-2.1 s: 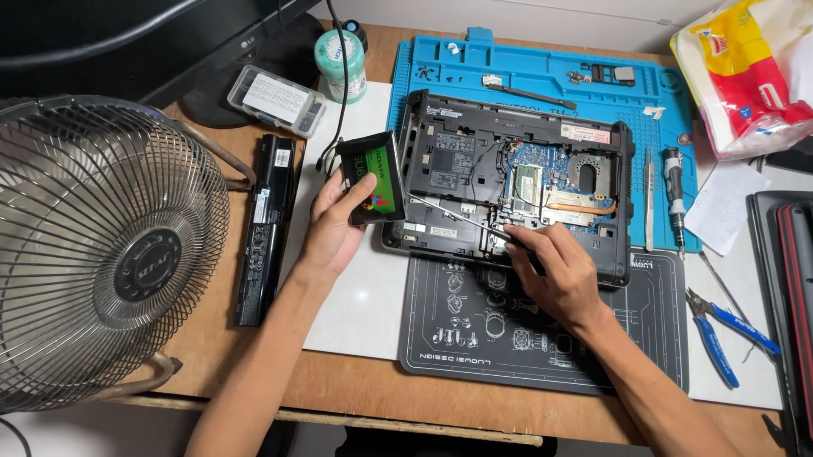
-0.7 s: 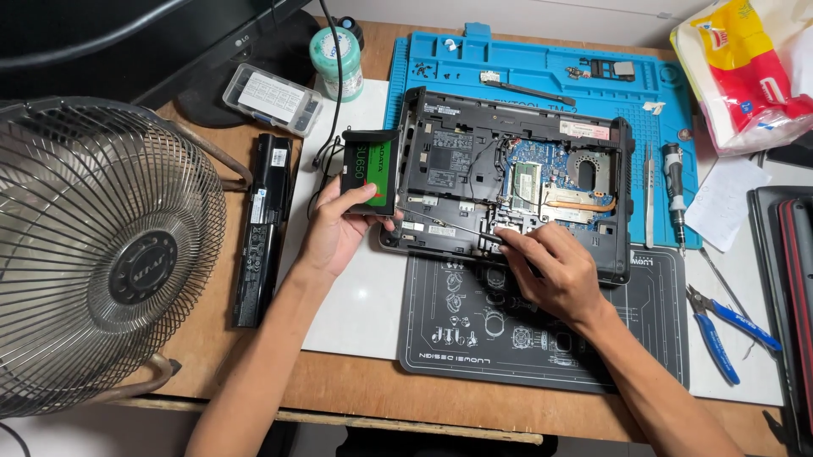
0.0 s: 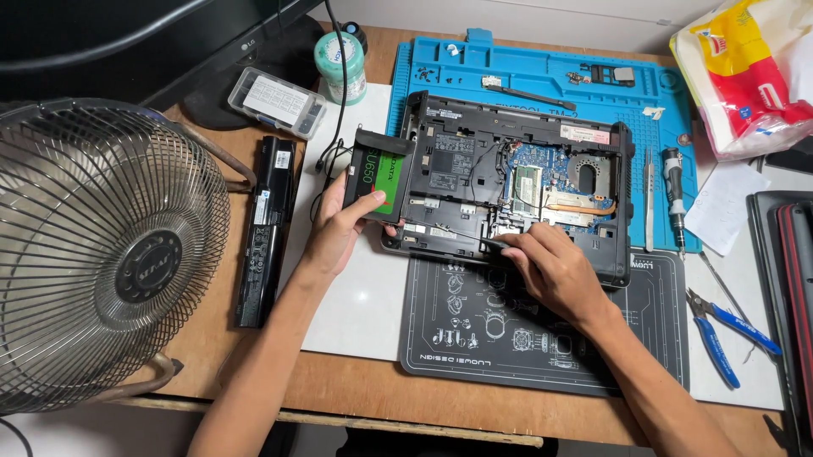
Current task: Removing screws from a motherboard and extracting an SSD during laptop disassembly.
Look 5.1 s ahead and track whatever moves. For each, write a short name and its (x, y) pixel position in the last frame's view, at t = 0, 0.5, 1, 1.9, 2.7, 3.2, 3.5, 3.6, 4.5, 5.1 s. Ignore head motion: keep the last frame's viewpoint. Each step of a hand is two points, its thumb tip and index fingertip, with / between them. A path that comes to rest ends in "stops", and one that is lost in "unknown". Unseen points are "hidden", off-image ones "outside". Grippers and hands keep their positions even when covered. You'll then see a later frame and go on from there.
black SSD with green label: (377, 182) (377, 179) (382, 182) (382, 183) (377, 177) (400, 198) (402, 200) (402, 201) (420, 220) (392, 189)
black drive caddy bracket: (379, 175) (377, 173) (382, 175) (382, 177) (378, 172) (400, 193) (402, 196) (402, 197) (420, 214) (391, 184)
long screwdriver with black and blue handle: (483, 240) (485, 233) (490, 230) (492, 232) (490, 224) (493, 219) (490, 220) (490, 221) (478, 233) (458, 278)
left hand: (382, 196)/(381, 180) (383, 195)/(382, 179) (387, 196)/(384, 179) (386, 196)/(385, 177) (369, 184)/(379, 169) (416, 205)/(417, 178) (420, 210)/(422, 203) (414, 207)/(417, 204) (433, 227)/(438, 222) (393, 192)/(348, 131)
right hand: (504, 248)/(501, 243) (510, 244)/(506, 237) (515, 242)/(516, 229) (507, 242)/(518, 227) (518, 231)/(520, 218) (526, 227)/(527, 217) (522, 230)/(524, 219) (521, 231)/(523, 222) (507, 247)/(501, 234) (496, 271)/(491, 267)

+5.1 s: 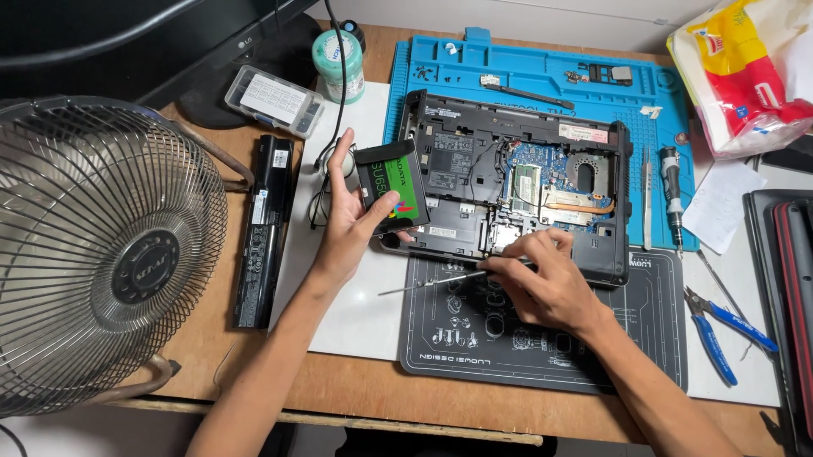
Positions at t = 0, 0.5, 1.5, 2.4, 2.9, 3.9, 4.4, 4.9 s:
black SSD with green label: (391, 189) (383, 187) (440, 272) (456, 229) (463, 229) (485, 268) (473, 271) (458, 282)
black drive caddy bracket: (390, 184) (382, 182) (444, 265) (464, 227) (470, 227) (489, 263) (477, 266) (459, 271)
long screwdriver with black and blue handle: (457, 278) (441, 299) hidden (457, 300) stops
left hand: (392, 192)/(347, 131) (382, 185)/(375, 154) (423, 246)/(447, 232) (424, 262)/(453, 221) (428, 264)/(462, 225) (443, 271)/(481, 249) (469, 300)/(467, 288) (457, 254)/(476, 279)
right hand: (495, 271)/(490, 267) (472, 310)/(477, 302) (474, 296)/(461, 262) (511, 249)/(510, 221) (510, 243)/(513, 212) (509, 248)/(511, 240) (491, 266)/(495, 258) (493, 264)/(496, 251)

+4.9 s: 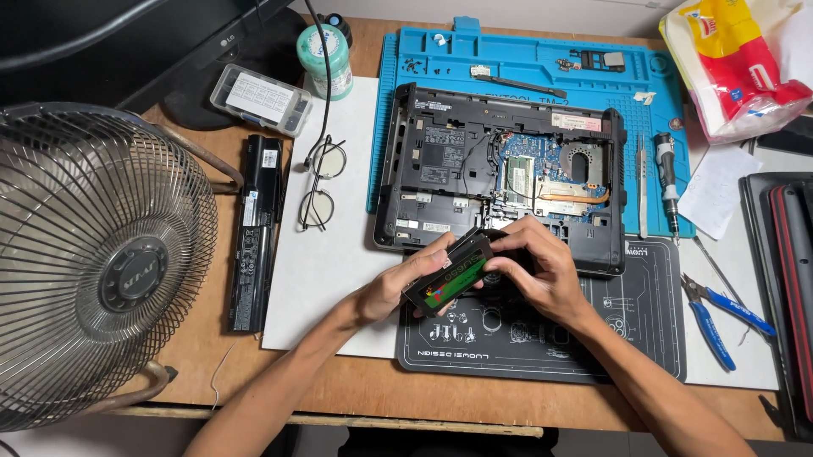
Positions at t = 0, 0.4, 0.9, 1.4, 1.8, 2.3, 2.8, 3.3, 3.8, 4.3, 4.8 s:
black SSD with green label: (452, 278) (452, 277) (453, 264) (461, 252) (451, 258) (466, 264) (457, 280) (456, 285) (477, 242) stops
black drive caddy bracket: (453, 267) (454, 267) (456, 259) (462, 248) (454, 253) (468, 259) (463, 269) (463, 268) (474, 224) (479, 217) (478, 219)
left hand: (450, 250)/(470, 275) (452, 254)/(474, 274) (458, 281)/(467, 261) (458, 259)/(455, 263) (452, 266)/(458, 267) (463, 272)/(470, 278) (462, 282)/(450, 285) (455, 278)/(450, 278) (459, 274)/(448, 215) (431, 233)/(439, 221) (423, 228)/(430, 227)
right hand: (488, 258)/(491, 244) (489, 260)/(491, 248) (486, 259)/(499, 235) (485, 279)/(482, 264) (471, 270)/(472, 239) (482, 266)/(481, 251) (488, 267)/(485, 265) (488, 266)/(487, 265) (510, 238)/(518, 218) (516, 233)/(524, 216) (513, 242)/(522, 226)

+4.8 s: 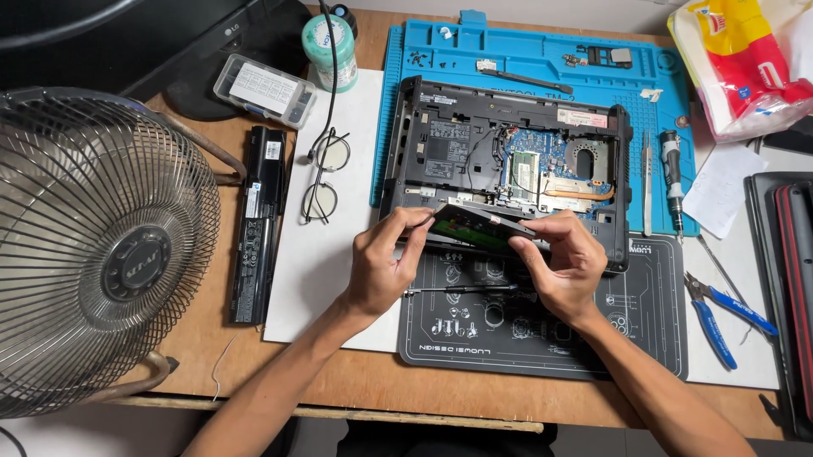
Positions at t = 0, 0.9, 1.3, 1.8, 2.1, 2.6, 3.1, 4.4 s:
black SSD with green label: (480, 230) (480, 230) (481, 236) (482, 234) (481, 238) (483, 236) (474, 254) (479, 230)
black drive caddy bracket: (483, 213) (482, 213) (484, 220) (481, 220) (481, 222) (483, 218) (492, 251) (477, 219)
left hand: (427, 221)/(434, 220) (423, 220)/(432, 224) (438, 235)/(433, 217) (425, 225)/(444, 224) (426, 226)/(445, 226) (431, 231)/(450, 227) (479, 273)/(495, 228) (461, 250)/(469, 224)
right hand: (516, 237)/(526, 220) (518, 237)/(527, 224) (511, 242)/(517, 228) (509, 243)/(513, 236) (511, 246)/(516, 241) (522, 236)/(522, 227) (497, 267)/(483, 273) (503, 237)/(522, 241)

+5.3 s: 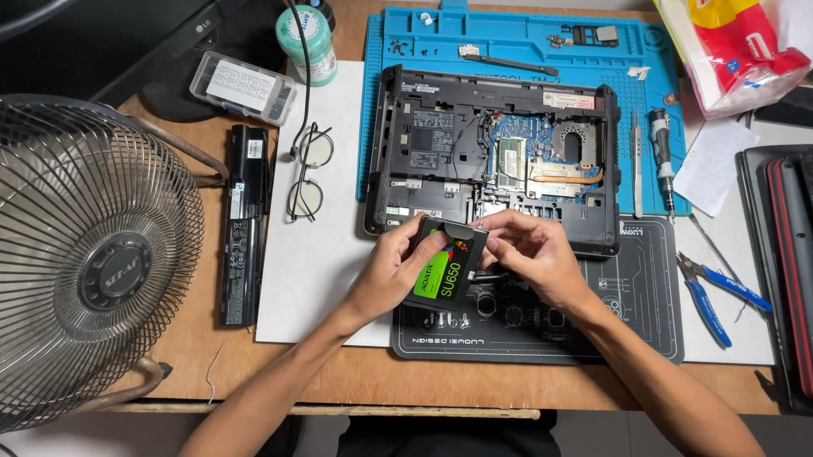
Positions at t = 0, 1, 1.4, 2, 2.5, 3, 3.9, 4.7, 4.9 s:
black SSD with green label: (445, 264) (445, 248) (443, 250) (436, 239) (490, 219) (476, 260) (420, 215) (367, 223) (395, 241)
black drive caddy bracket: (448, 256) (457, 235) (457, 235) (460, 234) (434, 231) (401, 204) (378, 163) (329, 178) (337, 176)
round wire-frame eyeglasses: (310, 174) (310, 174) (310, 174) (310, 174) (310, 174) (310, 174) (309, 170) (282, 164) (290, 161)
left hand: (442, 233)/(461, 231) (474, 272)/(429, 200) (465, 270)/(430, 204) (454, 256)/(427, 204) (417, 219)/(415, 197) (378, 188)/(375, 167) (302, 177)/(297, 181) (266, 178)/(273, 190) (278, 172)/(285, 180)
right hand: (484, 244)/(470, 227) (488, 253)/(483, 231) (482, 259)/(480, 238) (469, 260)/(459, 241) (522, 208)/(514, 221) (435, 212)/(430, 211) (403, 178)/(417, 187) (354, 173)/(367, 180) (374, 192)/(386, 192)

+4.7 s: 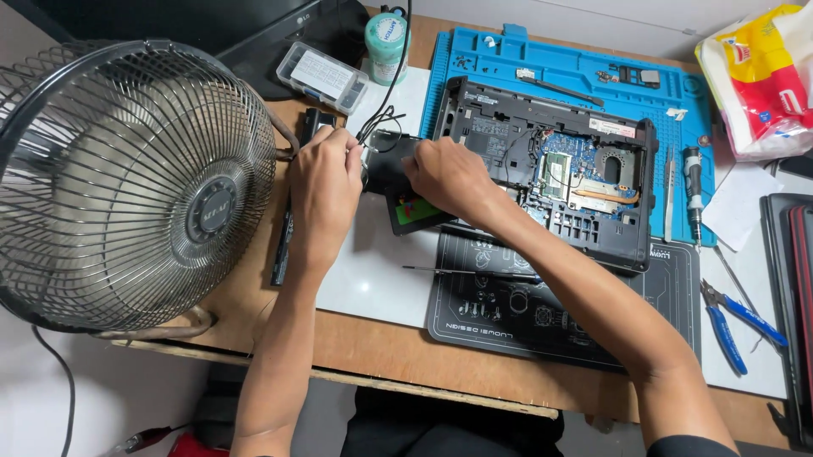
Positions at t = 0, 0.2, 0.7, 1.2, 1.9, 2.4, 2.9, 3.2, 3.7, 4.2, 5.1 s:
black SSD with green label: (418, 209) (448, 225) (608, 247) (731, 284) (812, 138) (808, 128) (803, 147) (809, 151) (584, 154) (412, 135) (377, 151)
round wire-frame eyeglasses: (375, 135) (385, 132) (554, 170) (699, 190) (790, 105) (803, 72) outside outside outside stops
red and yellow plastic tissue pack: (761, 85) (761, 85) (761, 85) (761, 85) (761, 85) (781, 78) (795, 77) outside (798, 84) stops
left hand: (353, 148)/(356, 159) (366, 143)/(370, 151) (547, 176)/(544, 170) (707, 193)/(699, 190) (747, 133)/(748, 136) (777, 93)/(771, 111) (782, 100)/(782, 108) outside/(809, 126) (581, 134)/(590, 123) (368, 139)/(382, 123) (391, 170)/(373, 118)
right hand: (416, 161)/(424, 171) (438, 177)/(445, 181) (573, 179)/(559, 175) (690, 219)/(678, 214) (811, 115)/(796, 113) outside outside outside (592, 130)/(579, 108) (429, 122)/(434, 97) (500, 181)/(487, 178)

